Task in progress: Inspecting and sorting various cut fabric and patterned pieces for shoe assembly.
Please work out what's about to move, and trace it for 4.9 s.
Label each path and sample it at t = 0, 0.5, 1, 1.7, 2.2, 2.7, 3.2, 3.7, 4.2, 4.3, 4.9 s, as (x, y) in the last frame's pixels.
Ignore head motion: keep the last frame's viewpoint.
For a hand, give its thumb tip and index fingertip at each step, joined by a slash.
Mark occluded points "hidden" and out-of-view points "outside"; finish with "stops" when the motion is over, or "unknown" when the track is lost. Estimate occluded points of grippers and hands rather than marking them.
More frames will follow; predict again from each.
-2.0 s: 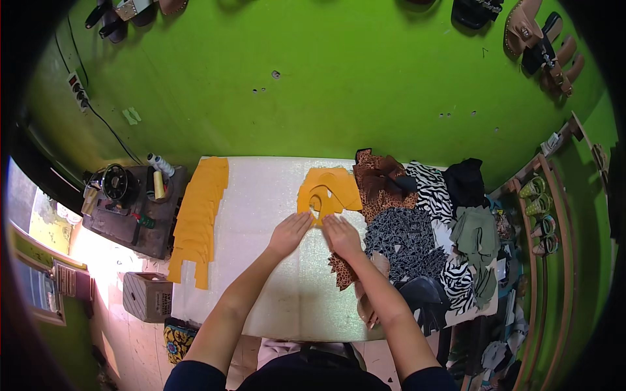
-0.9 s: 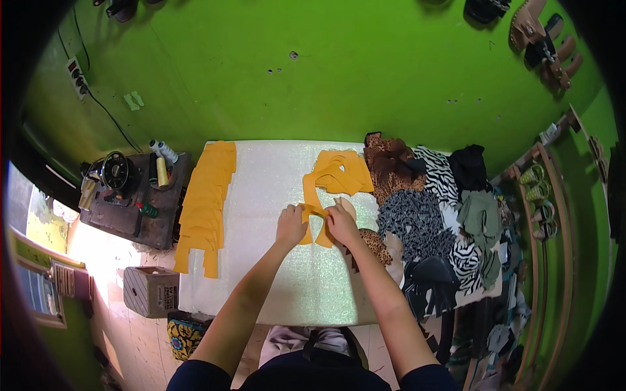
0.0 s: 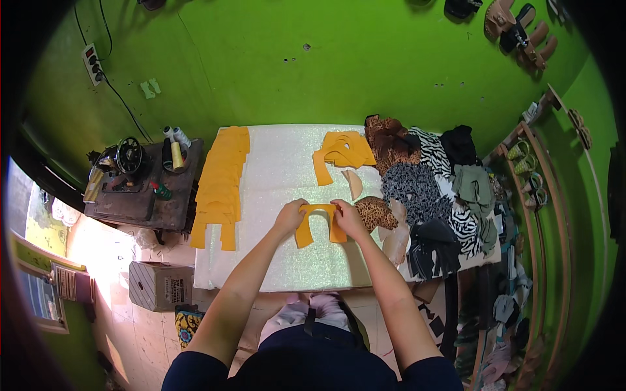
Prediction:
yellow U-shaped fabric piece: (320, 208) (338, 203) (338, 203) (338, 203) (323, 207) (325, 207) (306, 215) (235, 233) (209, 236) (208, 234) (214, 233)
yellow half-moon piece with tan backing: (352, 183) (349, 181) (349, 178) (331, 193) (318, 205) (321, 206) (307, 211) (241, 224) (215, 228) stops
left hand: (306, 211)/(307, 206) (326, 196)/(324, 186) (342, 189)/(340, 184) (323, 193)/(321, 190) (308, 211)/(305, 202) (305, 210)/(305, 202) (294, 216)/(288, 207) (232, 229)/(224, 215) (211, 232)/(204, 219) stops
right hand: (335, 210)/(332, 202) (352, 189)/(362, 179) (354, 184)/(362, 176) (341, 192)/(339, 189) (329, 208)/(334, 206) (331, 208)/(337, 203) (320, 212)/(324, 206) (258, 225)/(264, 220) (233, 229)/(236, 226) (230, 228)/(234, 225) (239, 228)/(241, 226)

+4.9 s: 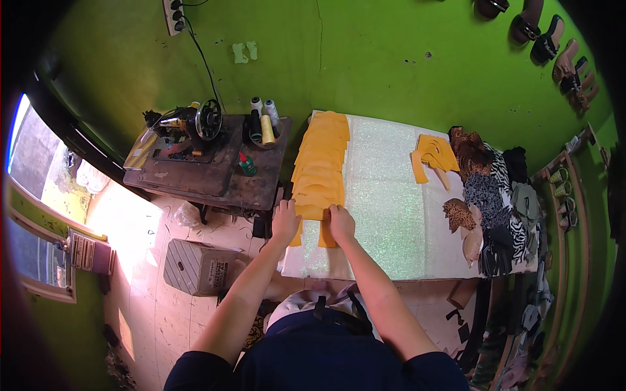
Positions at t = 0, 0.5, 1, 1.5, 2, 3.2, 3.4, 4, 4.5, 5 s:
yellow U-shaped fabric piece: (423, 153) (423, 153) (423, 153) (423, 153) (418, 154) (412, 185) (410, 183) (407, 191) stops
yellow half-moon piece with tan backing: (442, 179) (442, 179) (442, 179) (442, 179) (442, 179) (434, 177) (435, 175) (419, 181) (409, 185) (408, 186)
left hand: (299, 218)/(293, 203) (318, 230)/(316, 216) (381, 215)/(378, 207) (421, 194)/(417, 179) (411, 183)/(408, 178) (423, 194)/(417, 194) (427, 190)/(422, 189) (411, 185)/(409, 179) (396, 187)/(397, 183) (396, 193)/(395, 185)
right hand: (331, 214)/(332, 213) (325, 229)/(323, 219) (386, 216)/(386, 208) (438, 188)/(436, 181) (437, 175)/(432, 166) (434, 186)/(436, 181) (434, 181)/(435, 182) (421, 183)/(420, 183) (411, 191)/(414, 193) (411, 194)/(415, 189)

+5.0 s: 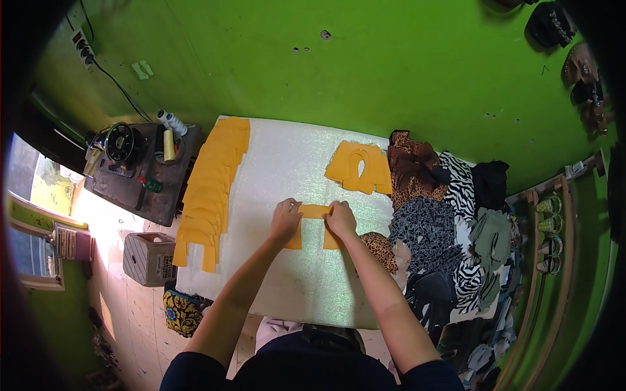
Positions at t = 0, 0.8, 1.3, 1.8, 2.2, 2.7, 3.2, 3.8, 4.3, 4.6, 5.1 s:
yellow U-shaped fabric piece: (313, 215) (241, 236) (200, 244) stops
yellow half-moon piece with tan backing: (313, 209) (241, 230) (199, 238) stops
stack of yellow fabric cutouts: (360, 167) (360, 167) (360, 167) (360, 167) (360, 167) (360, 167) (360, 167) (356, 169) (344, 181) (340, 195) (343, 194)
yellow U-shaped fabric piece: hidden hidden hidden hidden hidden hidden hidden hidden hidden (340, 183) (344, 203)
left hand: (301, 214)/(301, 205) (231, 230)/(224, 217) (194, 240)/(189, 228) (208, 256)/(203, 237) (247, 263)/(248, 246) (332, 273)/(330, 268) (327, 185)/(322, 177) (348, 167)/(334, 149) (337, 179)/(327, 159) (327, 195)/(319, 175) (330, 217)/(328, 204)
right hand: (323, 216)/(333, 208) (258, 234)/(262, 233) (218, 243)/(227, 234) (210, 258)/(212, 239) (249, 269)/(249, 252) (339, 277)/(340, 271) (378, 194)/(383, 187) (364, 166)/(371, 148) (355, 176)/(362, 158) (352, 188)/(356, 170) (350, 212)/(351, 208)

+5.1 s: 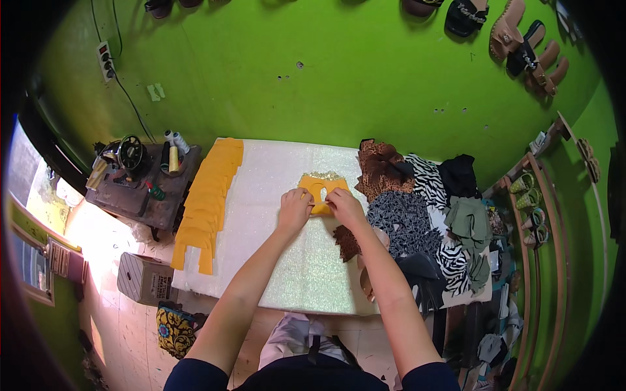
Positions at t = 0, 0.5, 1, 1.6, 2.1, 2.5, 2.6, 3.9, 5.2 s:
yellow U-shaped fabric piece: (321, 188) (312, 226) (310, 222) (302, 218) (319, 265) (318, 267) stops
yellow U-shaped fabric piece: (321, 188) (312, 222) (311, 222) (307, 220) (312, 220) stops
tan half-moon piece: hidden hidden hidden hidden hidden (370, 271) (370, 270) (338, 245) (320, 264)
left hand: (312, 210)/(310, 199) (296, 231)/(292, 224) (295, 226)/(295, 223) (292, 217)/(292, 215) (304, 258)/(306, 255) (345, 267)/(345, 265) (352, 269)/(352, 267) (329, 248)/(327, 247) (306, 268)/(302, 256)
right hand: (329, 203)/(329, 199) (332, 227)/(333, 220) (322, 224)/(323, 220) (316, 224)/(318, 219) (331, 263)/(333, 255) (386, 257)/(387, 251) (385, 256)/(386, 251) (343, 236)/(343, 231) (333, 271)/(346, 263)

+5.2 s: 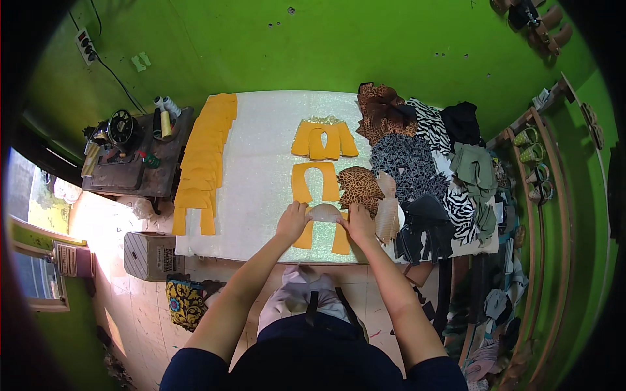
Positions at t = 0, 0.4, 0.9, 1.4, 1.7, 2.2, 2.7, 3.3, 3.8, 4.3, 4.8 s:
yellow U-shaped fabric piece: (325, 220) (325, 219) (234, 219) (197, 219) stops
yellow U-shaped fabric piece: (314, 166) (314, 166) (314, 166) (314, 166) (314, 166) (314, 166) (313, 167) (321, 204) (328, 212) stops
tan half-moon piece: (325, 212) (326, 213) (232, 212) (196, 212) stops
tan half-moon piece: hidden hidden hidden hidden hidden hidden hidden hidden (378, 219) (376, 218) (344, 199)
left hand: (311, 218)/(305, 206) (310, 217)/(305, 211) (223, 216)/(218, 209) (190, 218)/(186, 212) (193, 221)/(189, 209) (218, 222)/(214, 208) (298, 177)/(290, 166) (305, 207)/(304, 199) (359, 227)/(361, 218) (376, 226)/(372, 215) (331, 207)/(327, 212)
right hand: (339, 220)/(352, 210) (338, 217)/(345, 212) (250, 214)/(257, 203) (214, 215)/(219, 207) (209, 223)/(211, 209) (231, 221)/(229, 206) (332, 171)/(339, 163) (338, 202)/(340, 200) (383, 216)/(381, 202) (386, 213)/(385, 208) (356, 206)/(359, 204)

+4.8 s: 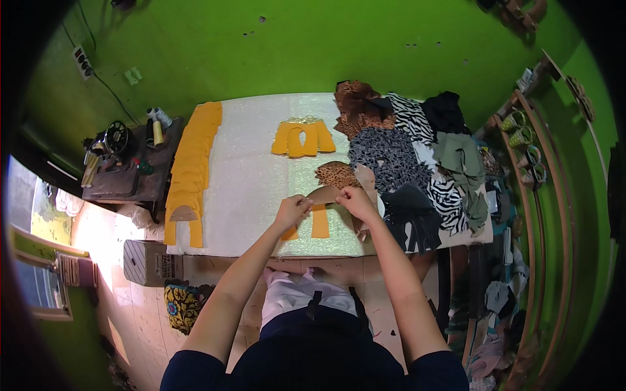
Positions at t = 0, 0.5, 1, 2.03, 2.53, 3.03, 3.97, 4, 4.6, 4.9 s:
yellow U-shaped fabric piece: (311, 208) (311, 208) (299, 206) (300, 207) (252, 216) (184, 229) stops
tan half-moon piece: (324, 195) (302, 202) (302, 202) (303, 203) (256, 208) (189, 220) (185, 223) stops
left hand: (311, 202)/(309, 208) (291, 209)/(285, 213) (292, 212)/(284, 212) (292, 211)/(288, 203) (246, 211)/(238, 205) (183, 227)/(178, 220) (196, 243)/(189, 226) (195, 242)/(188, 226) (269, 188)/(268, 180) (285, 163)/(282, 152)
right hand: (336, 200)/(339, 198) (317, 204)/(322, 205) (319, 204)/(323, 201) (316, 210)/(317, 195) (272, 211)/(276, 205) (208, 223)/(215, 221) (200, 242)/(200, 225) (200, 241)/(200, 225) (296, 182)/(295, 170) (312, 161)/(312, 151)

